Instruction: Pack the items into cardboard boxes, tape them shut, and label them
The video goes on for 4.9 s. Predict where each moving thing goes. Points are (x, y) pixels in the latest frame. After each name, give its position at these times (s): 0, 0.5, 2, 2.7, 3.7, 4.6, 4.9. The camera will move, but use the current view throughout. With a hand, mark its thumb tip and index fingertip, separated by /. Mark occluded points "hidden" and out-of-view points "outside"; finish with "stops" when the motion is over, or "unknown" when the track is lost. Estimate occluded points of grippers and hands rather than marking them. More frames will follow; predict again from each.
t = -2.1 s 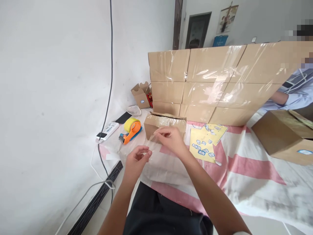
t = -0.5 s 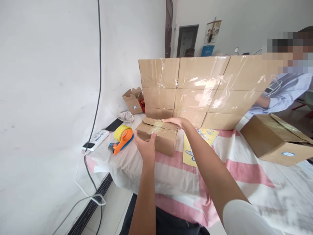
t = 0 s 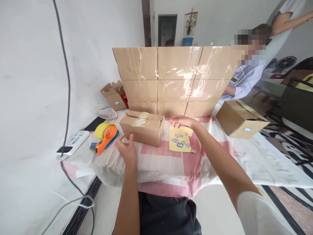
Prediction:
left hand: (132, 135)/(125, 136) (132, 133)/(133, 141) (171, 139)/(172, 141) (175, 141)/(175, 137) (175, 141)/(175, 138) (167, 137)/(169, 136) (166, 138)/(167, 137)
right hand: (170, 125)/(170, 125) (175, 139)/(169, 137) (176, 139)/(178, 142) (176, 135)/(179, 140) (176, 136)/(177, 140) (178, 138)/(182, 139) (180, 142)/(182, 139)

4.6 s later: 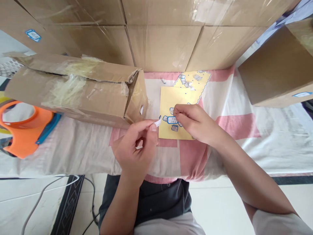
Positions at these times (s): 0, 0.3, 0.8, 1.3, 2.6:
small blue-edged label sticker: (157, 122) (155, 121) (161, 120) (163, 128) (151, 116)
left hand: (151, 127)/(156, 124) (149, 126)/(152, 123) (160, 128)/(160, 127) (160, 132)/(160, 128) (15, 108)/outside
right hand: (175, 118)/(184, 123) (177, 119)/(181, 114) (165, 123)/(164, 131) (163, 130)/(166, 134) (156, 113)/(154, 117)

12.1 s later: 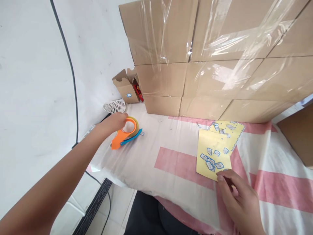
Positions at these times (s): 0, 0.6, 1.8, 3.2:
orange tape dispenser with yellow roll: (126, 131) (174, 116) (180, 120) (180, 120)
left hand: (127, 119)/(130, 119) (167, 111)/(177, 104) (158, 120)/(158, 121) (219, 131)/(214, 134)

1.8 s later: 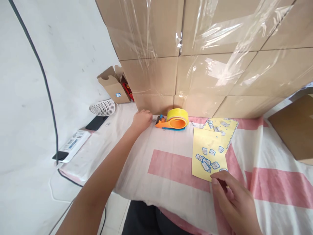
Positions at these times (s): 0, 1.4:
left hand: (150, 121)/(151, 122) (213, 129)/(209, 132)

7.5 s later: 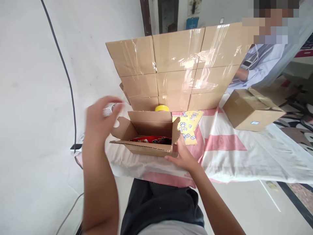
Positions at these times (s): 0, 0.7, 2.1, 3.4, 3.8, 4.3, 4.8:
orange tape dispenser with yellow roll: (162, 109) (162, 109) (170, 101) (174, 88) (177, 99) (180, 96) hidden
cardboard box with red packets: hidden (144, 134) (141, 123) (146, 117) stops
left hand: (124, 116)/(126, 115) (131, 134)/(125, 124) (144, 129)/(139, 121) (167, 106)/(168, 110) (168, 121)/(169, 124) (172, 123)/(174, 126) (168, 134)/(170, 136)

